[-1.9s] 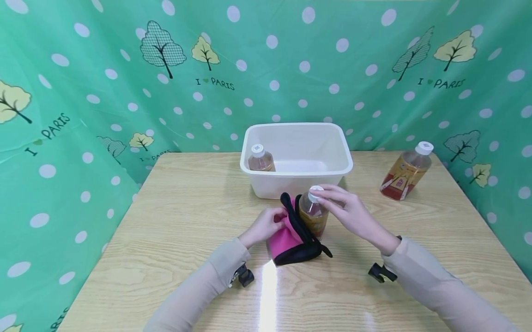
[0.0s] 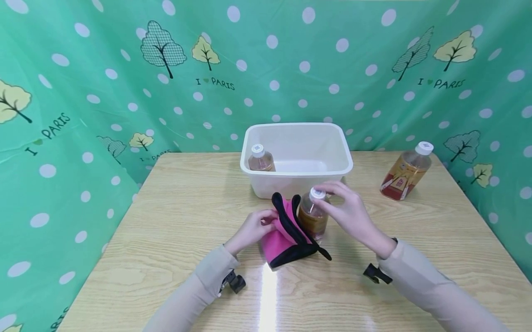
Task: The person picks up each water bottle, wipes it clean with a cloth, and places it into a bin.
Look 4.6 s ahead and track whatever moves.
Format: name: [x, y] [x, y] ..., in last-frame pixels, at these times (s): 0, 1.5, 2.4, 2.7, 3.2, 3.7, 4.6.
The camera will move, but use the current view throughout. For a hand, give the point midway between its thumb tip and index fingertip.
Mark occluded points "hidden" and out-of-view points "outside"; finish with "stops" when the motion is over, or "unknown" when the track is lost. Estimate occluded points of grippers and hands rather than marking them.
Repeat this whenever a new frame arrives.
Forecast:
pink cloth with black trim: [288, 235] [285, 231] [291, 225] [291, 226] [291, 234] [289, 236] [292, 228]
left hand: [275, 225] [271, 222] [279, 212] [279, 213] [281, 221] [282, 223] [281, 216]

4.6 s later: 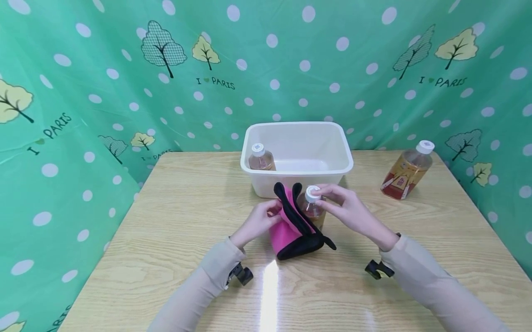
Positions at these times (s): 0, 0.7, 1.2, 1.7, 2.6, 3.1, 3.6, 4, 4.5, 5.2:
left hand: [282, 215] [282, 222] [282, 220] [282, 213] [282, 222] [282, 224] [279, 224] [277, 224] [274, 223] [270, 221]

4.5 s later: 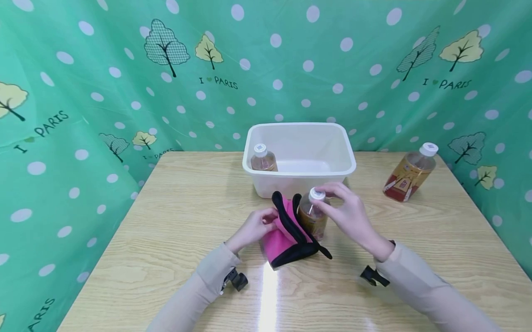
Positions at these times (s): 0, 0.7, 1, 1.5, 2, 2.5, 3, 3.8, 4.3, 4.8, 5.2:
left hand: [276, 224] [272, 222] [272, 220] [273, 216] [279, 214] [282, 219] [282, 223] [282, 217] [283, 219] stops

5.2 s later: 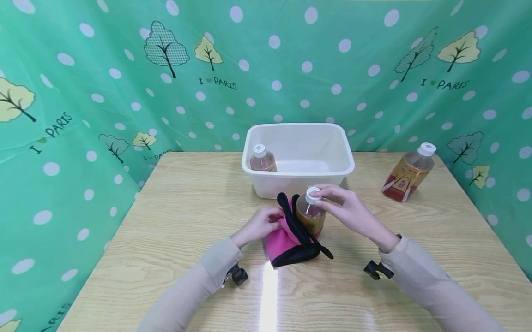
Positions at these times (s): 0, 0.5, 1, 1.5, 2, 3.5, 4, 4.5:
pink cloth with black trim: [288, 235] [292, 228] [291, 231] [288, 236] [288, 237] [274, 241] stops
tea bottle with white cap: [311, 216] [314, 214] [312, 215] [311, 215] [311, 215] [319, 180] [312, 150] [304, 132]
left hand: [283, 223] [282, 216] [283, 219] [283, 222] [283, 224] [262, 229] stops
right hand: [313, 202] [313, 202] [313, 201] [313, 201] [312, 203] [326, 152] [318, 112] [301, 95]

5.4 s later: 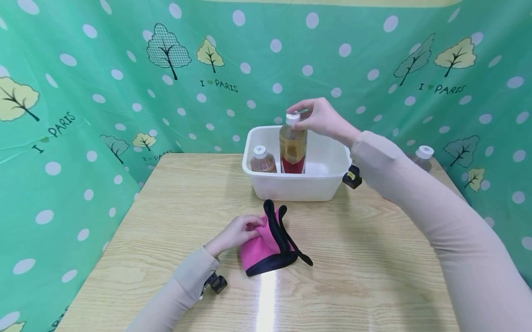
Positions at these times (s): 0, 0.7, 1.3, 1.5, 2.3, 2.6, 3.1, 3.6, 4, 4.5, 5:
tea bottle with white cap: [293, 147] [291, 158] [290, 162] stops
right hand: [287, 119] [285, 138] [285, 146] [285, 148] [287, 153] [286, 152] [293, 146] [321, 142] [350, 136] [382, 135] [411, 135]

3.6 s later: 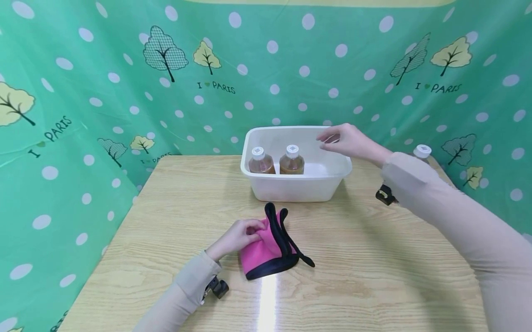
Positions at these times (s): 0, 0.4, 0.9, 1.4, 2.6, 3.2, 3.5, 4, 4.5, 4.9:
tea bottle with white cap: [419, 157] [419, 157] [419, 157] [419, 157] [406, 176] [406, 174] [400, 178] [388, 185] [369, 191] [350, 197]
right hand: [318, 143] [347, 136] [379, 135] [408, 135] [419, 147] [419, 148] [416, 151] [402, 161] [380, 170] [358, 178]

